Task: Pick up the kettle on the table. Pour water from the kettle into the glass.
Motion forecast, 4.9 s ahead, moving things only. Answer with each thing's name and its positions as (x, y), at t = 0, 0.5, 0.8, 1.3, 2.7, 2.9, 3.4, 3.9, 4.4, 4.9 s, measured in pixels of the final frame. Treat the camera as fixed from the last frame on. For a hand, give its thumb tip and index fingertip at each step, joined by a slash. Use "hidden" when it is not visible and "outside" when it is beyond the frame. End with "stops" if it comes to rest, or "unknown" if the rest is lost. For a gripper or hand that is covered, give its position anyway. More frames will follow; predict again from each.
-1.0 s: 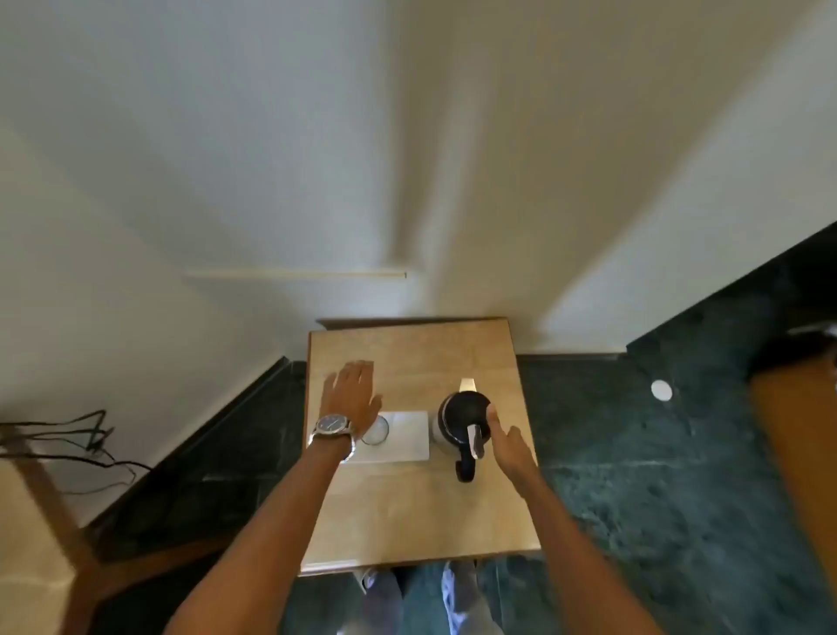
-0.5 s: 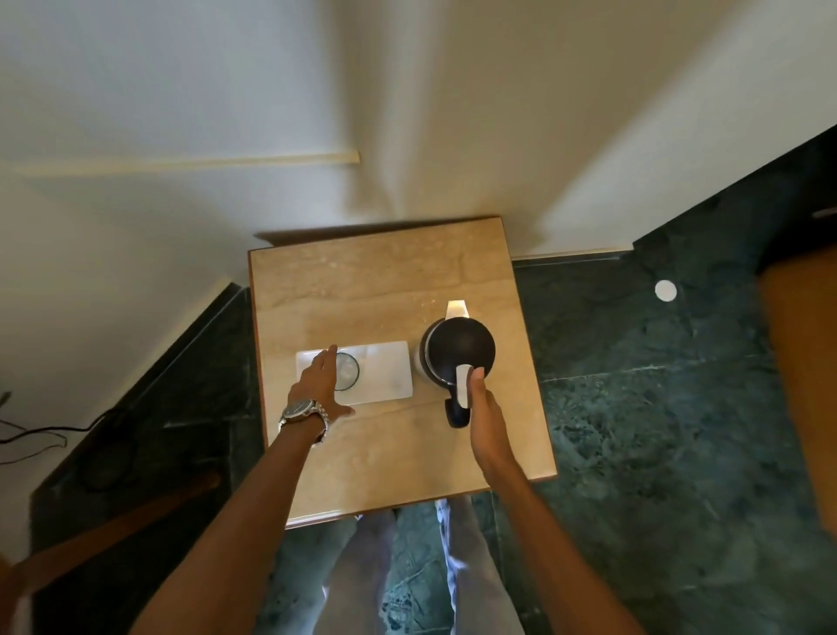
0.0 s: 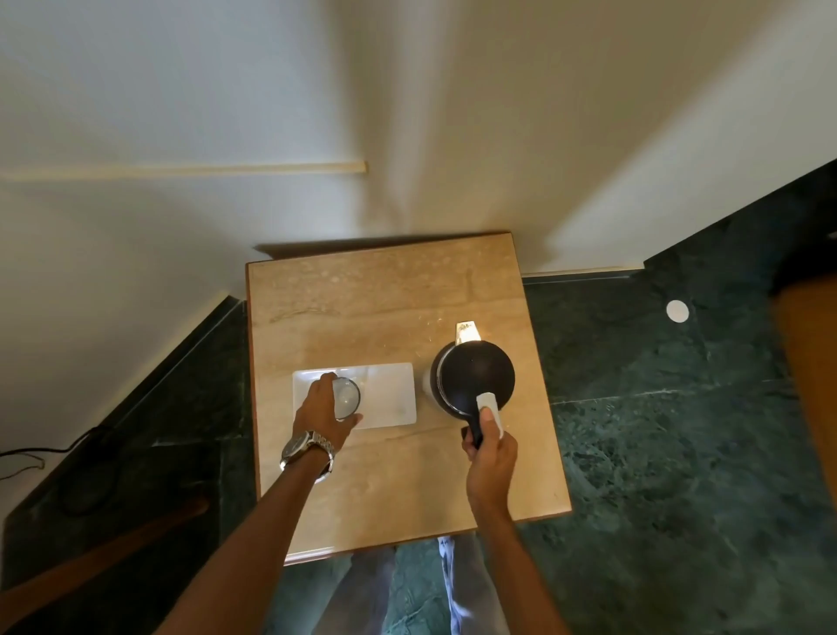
steel kettle with black lid: (471, 380) (504, 407) (580, 469) (591, 512) (547, 442) (545, 451) (539, 433) (571, 430) (598, 400) (605, 402)
clear drinking glass: (341, 397) (344, 413) (338, 454) (264, 500) (242, 544) (239, 546) (252, 554) (250, 564) (263, 548) (260, 522)
left hand: (365, 417)/(338, 380) (377, 437)/(339, 386) (406, 489)/(335, 402) (362, 534)/(267, 387) (355, 568)/(257, 425) (352, 565)/(248, 421) (356, 570)/(248, 427) (364, 590)/(243, 417) (375, 571)/(260, 412) (370, 555)/(259, 404)
right hand: (485, 410)/(464, 434) (551, 428)/(534, 460) (663, 456)/(714, 582) (617, 392)/(670, 430) (118, 417)/(454, 314) (60, 447)/(416, 342) outside/(388, 305) unknown

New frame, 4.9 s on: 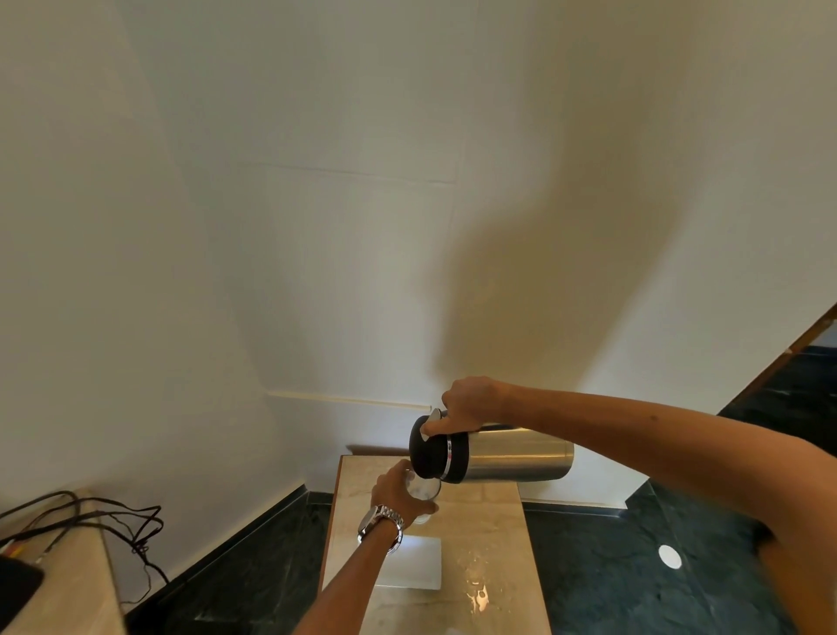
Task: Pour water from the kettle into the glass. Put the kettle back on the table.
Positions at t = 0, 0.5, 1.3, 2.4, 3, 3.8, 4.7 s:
steel kettle with black lid: (492, 452) (489, 452) (489, 453) (489, 453) (483, 471) (483, 518) (480, 534)
clear drinking glass: (421, 488) (419, 488) (418, 490) (421, 488) (416, 482) (399, 528) (400, 544)
left hand: (446, 502)/(417, 467) (444, 500)/(416, 466) (444, 505)/(415, 470) (446, 498)/(415, 465) (440, 495)/(411, 465) (416, 546)/(398, 517) (421, 561)/(396, 532)
right hand: (423, 426)/(462, 418) (421, 428)/(457, 417) (421, 428)/(458, 418) (422, 426)/(459, 418) (457, 417)/(490, 445) (515, 539)/(500, 535) (490, 553)/(474, 571)

